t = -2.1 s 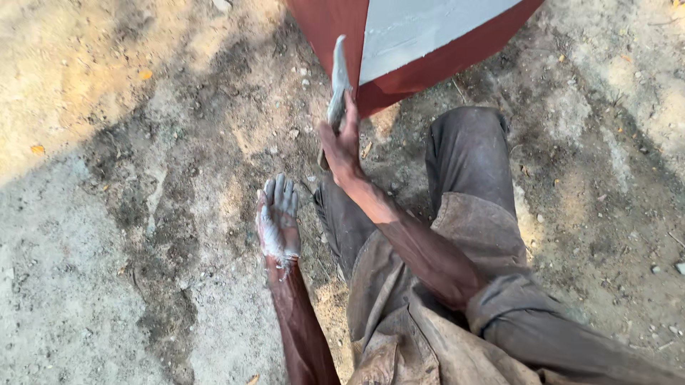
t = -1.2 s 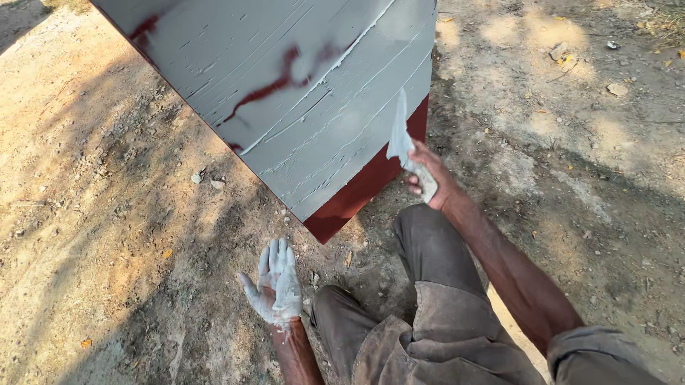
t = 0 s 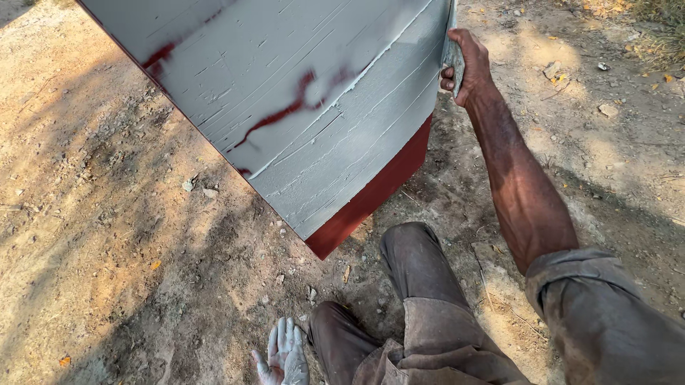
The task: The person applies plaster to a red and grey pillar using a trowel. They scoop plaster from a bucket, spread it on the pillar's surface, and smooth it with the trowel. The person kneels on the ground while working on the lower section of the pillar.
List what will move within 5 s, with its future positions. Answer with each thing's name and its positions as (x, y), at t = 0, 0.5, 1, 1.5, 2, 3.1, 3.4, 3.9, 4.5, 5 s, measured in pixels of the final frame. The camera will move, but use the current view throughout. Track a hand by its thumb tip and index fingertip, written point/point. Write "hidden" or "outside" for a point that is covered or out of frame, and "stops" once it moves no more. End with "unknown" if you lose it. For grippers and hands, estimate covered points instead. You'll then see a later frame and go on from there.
plaster-coated T-shaped trowel: (452, 45) (403, 106) (289, 207) (355, 259) (368, 250) (386, 314) (396, 309) (435, 172) (434, 157) (413, 168)
right hand: (451, 36)/(449, 37) (404, 109)/(408, 94) (295, 221)/(291, 198) (366, 287)/(343, 249) (383, 270)/(368, 241) (422, 296)/(391, 316) (423, 292)/(395, 316) (441, 177)/(430, 176) (436, 145)/(436, 146) (411, 176)/(421, 159)

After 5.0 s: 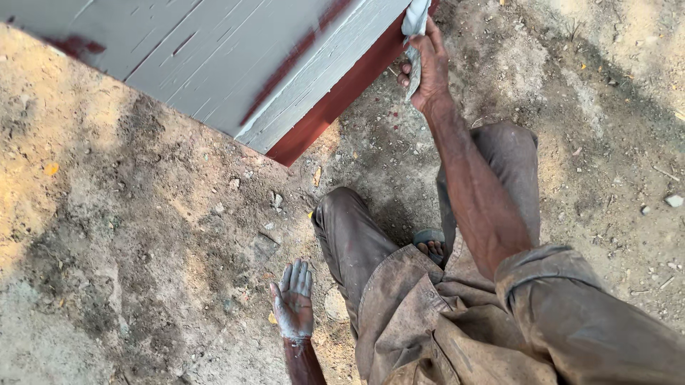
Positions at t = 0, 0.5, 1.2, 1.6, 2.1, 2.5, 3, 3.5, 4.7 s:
plaster-coated T-shaped trowel: (415, 30) (320, 120) (268, 204) (314, 229) (352, 215) (446, 13) outside (418, 17) (502, 22)
left hand: (268, 279)/(289, 260) (263, 344)/(281, 314) (221, 256)/(241, 226) (240, 226)/(271, 175) (272, 156)/(333, 130) (295, 192)/(297, 158) (275, 232)/(285, 215) (306, 124)/(324, 111) (257, 169)/(310, 116)
right hand: (412, 43)/(426, 13) (310, 131)/(329, 105) (282, 237)/(268, 189) (347, 263)/(319, 224) (376, 212)/(349, 201) (457, 32)/(445, 3) outside (412, 62)/(430, 17) (486, 72)/(510, 25)

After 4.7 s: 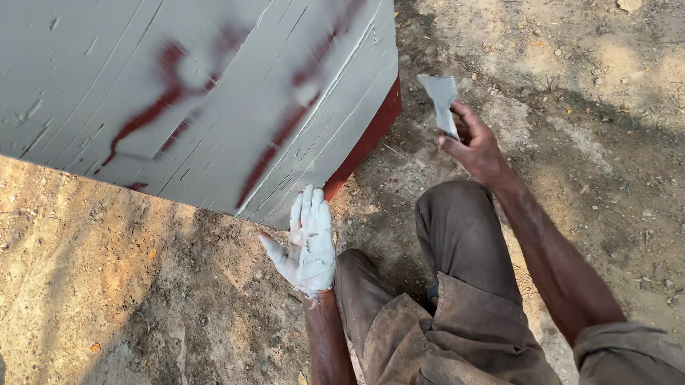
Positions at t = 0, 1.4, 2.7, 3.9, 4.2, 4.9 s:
plaster-coated T-shaped trowel: (442, 103) (413, 209) (429, 44) (296, 260) (324, 273) (347, 252)
left hand: (258, 238)/(299, 196) (274, 252)/(308, 209) (279, 335)/(307, 303) (241, 296)/(267, 257) (286, 267)/(301, 232) (267, 235)/(316, 203)
right hand: (440, 140)/(451, 103) (434, 214)/(411, 222) (427, 30)/(424, 28) (320, 253)/(301, 263) (361, 292)/(326, 267) (363, 250)/(348, 244)

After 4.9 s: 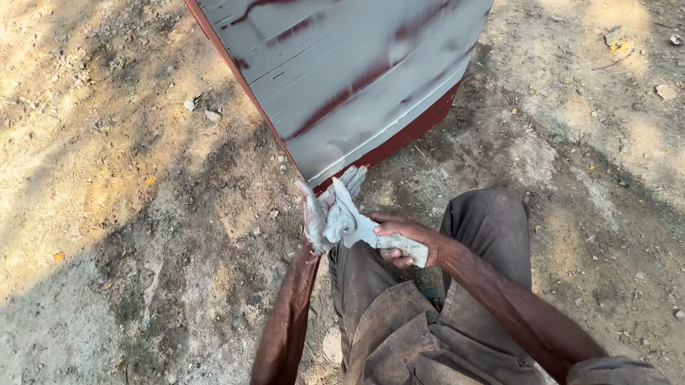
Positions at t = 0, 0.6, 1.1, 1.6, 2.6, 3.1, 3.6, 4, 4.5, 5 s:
plaster-coated T-shaped trowel: (362, 229) (373, 260) (333, 233) (332, 229) (414, 237) (428, 174) (460, 148) (452, 133) (447, 137) (405, 175)
left hand: (295, 186)/(352, 171) (282, 190)/(327, 170) (283, 220)/(325, 195) (165, 286)/(209, 226) (309, 182)/(357, 161) (194, 255)/(190, 223) (234, 227)/(254, 225) (231, 270)/(255, 269) (255, 275)/(278, 274) (298, 243)/(325, 236)
right hand: (379, 231)/(363, 222) (407, 245)/(373, 259) (365, 266)/(340, 226) (367, 260)/(340, 220) (430, 242)/(409, 230) (451, 176)/(432, 180) (469, 148)/(454, 147) (452, 125)/(456, 116) (451, 123)/(453, 120) (400, 196)/(413, 167)

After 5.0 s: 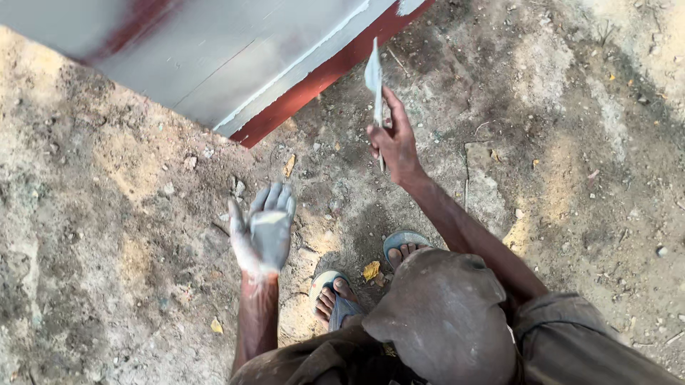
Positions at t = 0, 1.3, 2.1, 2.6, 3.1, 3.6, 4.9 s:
plaster-coated T-shaped trowel: (377, 94) (432, 56) (397, 61) (417, 54) (354, 103) (356, 210) (373, 104)
left hand: (230, 204)/(270, 185) (247, 217)/(273, 206) (245, 225)/(278, 213) (249, 237)/(280, 223) (248, 202)/(278, 183) (280, 155)/(314, 141) (252, 241)/(273, 221)
right hand: (370, 126)/(388, 81) (436, 56)/(438, 34) (386, 79)/(404, 57) (431, 28)/(431, 22) (350, 132)/(361, 99) (386, 194)/(355, 204) (367, 127)/(381, 87)

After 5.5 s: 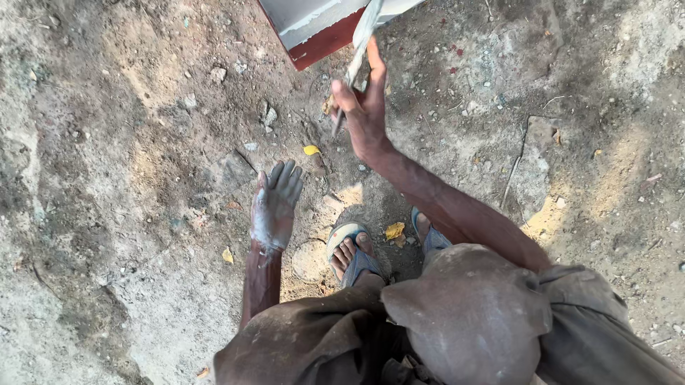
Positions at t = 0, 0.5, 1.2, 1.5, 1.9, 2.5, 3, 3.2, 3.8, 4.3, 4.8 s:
plaster-coated T-shaped trowel: (356, 59) (329, 155) (370, 104) (313, 192) (400, 75) (341, 62) (285, 81) (319, 101) (322, 71) (378, 49) (275, 76)
left hand: (258, 170)/(282, 157) (233, 123)/(297, 69) (214, 117)/(294, 70) (201, 103)/(280, 72) (226, 165)/(256, 135) (237, 238)/(258, 211) (222, 246)/(243, 214) (227, 231)/(250, 199) (236, 231)/(259, 202) (245, 222)/(266, 196) (234, 244)/(251, 219)
right hand: (334, 85)/(374, 38) (361, 198)/(336, 152) (394, 136)/(368, 79) (354, 182)/(318, 197) (404, 99)/(407, 59) (329, 74)/(360, 45) (252, 105)/(302, 67) (304, 130)/(328, 81) (292, 94)/(336, 60) (369, 58)/(400, 23) (236, 92)/(295, 72)

